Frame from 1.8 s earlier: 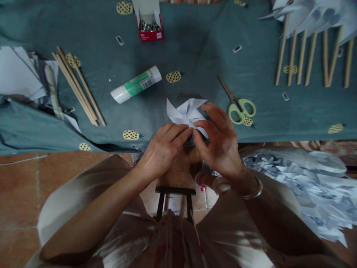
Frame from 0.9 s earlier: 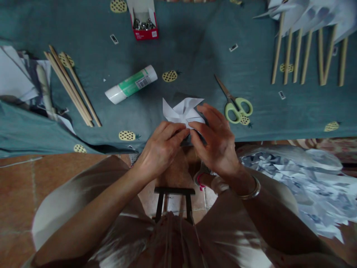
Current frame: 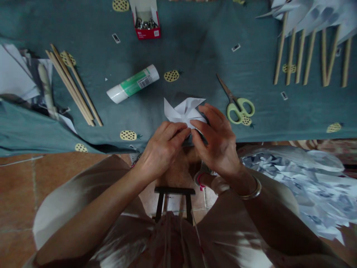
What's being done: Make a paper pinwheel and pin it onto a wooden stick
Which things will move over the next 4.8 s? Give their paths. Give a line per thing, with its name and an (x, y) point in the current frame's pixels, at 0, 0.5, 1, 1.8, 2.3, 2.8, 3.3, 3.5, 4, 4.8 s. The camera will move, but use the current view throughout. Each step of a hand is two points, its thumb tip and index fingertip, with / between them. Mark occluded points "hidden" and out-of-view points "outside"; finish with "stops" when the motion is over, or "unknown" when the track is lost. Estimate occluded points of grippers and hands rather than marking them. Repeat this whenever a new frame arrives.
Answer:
white paper pinwheel: (185, 118) (185, 118) (185, 118) (184, 118) (185, 117) (185, 117) (187, 106) (181, 106) (168, 108) (166, 107)
left hand: (185, 140)/(193, 131) (185, 140)/(194, 131) (185, 140)/(195, 131) (184, 140)/(192, 131) (183, 140)/(193, 131) (181, 140)/(191, 131) (174, 126)/(145, 80) (171, 112)/(170, 109) (175, 112)/(169, 116) (169, 105)/(166, 107)
right hand: (195, 133)/(188, 124) (194, 133)/(188, 124) (195, 133)/(188, 123) (194, 133)/(182, 123) (200, 132)/(194, 111) (196, 124)/(201, 96) (198, 112)/(207, 87) (196, 111)/(202, 82) (183, 111)/(187, 79) (180, 112)/(185, 77)

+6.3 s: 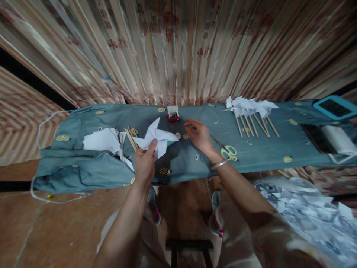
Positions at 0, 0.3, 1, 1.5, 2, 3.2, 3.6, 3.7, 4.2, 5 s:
white paper pinwheel: (156, 139) (154, 140) (154, 141) (156, 140) (165, 143) (188, 145) (194, 147) stops
left hand: (159, 138)/(158, 140) (158, 139)/(157, 140) (157, 140)/(157, 139) (159, 139)/(158, 139) (169, 143)/(167, 142) (191, 145)/(188, 144) (195, 147)/(194, 147) (197, 148)/(195, 148) stops
right hand: (187, 128)/(182, 126) (177, 115)/(174, 117) (175, 114)/(173, 114) (177, 111)/(177, 115) (195, 142)/(194, 145) (201, 148)/(201, 152) (202, 152)/(203, 152) (199, 153)/(199, 153) stops

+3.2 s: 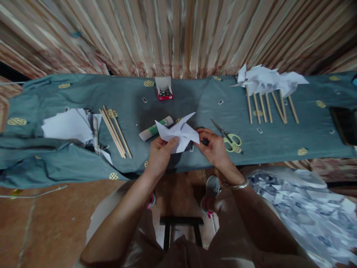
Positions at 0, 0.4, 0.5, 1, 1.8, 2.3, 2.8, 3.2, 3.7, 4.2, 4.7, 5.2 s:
white paper pinwheel: (179, 135) (185, 139) (186, 139) (186, 139) (187, 141) (186, 141) (186, 141) (186, 141) (186, 141) (188, 141) stops
left hand: (182, 137)/(179, 134) (188, 139)/(186, 137) (189, 140)/(187, 139) (191, 143)/(188, 140) (191, 143)/(188, 141) (191, 143)/(188, 141) (191, 144)/(188, 143) (192, 142)/(189, 142) (190, 141)/(189, 142) (192, 141)/(190, 144) (195, 144)/(193, 145) (195, 143)/(191, 141)
right hand: (196, 138)/(196, 142) (196, 147)/(197, 146) (192, 147)/(192, 147) (190, 145)/(189, 144) (190, 144)/(190, 144) (189, 145)/(190, 145) (187, 145)/(190, 145) (188, 143)/(189, 144) (188, 142)/(189, 144) (197, 135)/(198, 134) (190, 144)/(193, 141) (189, 143)/(193, 141)

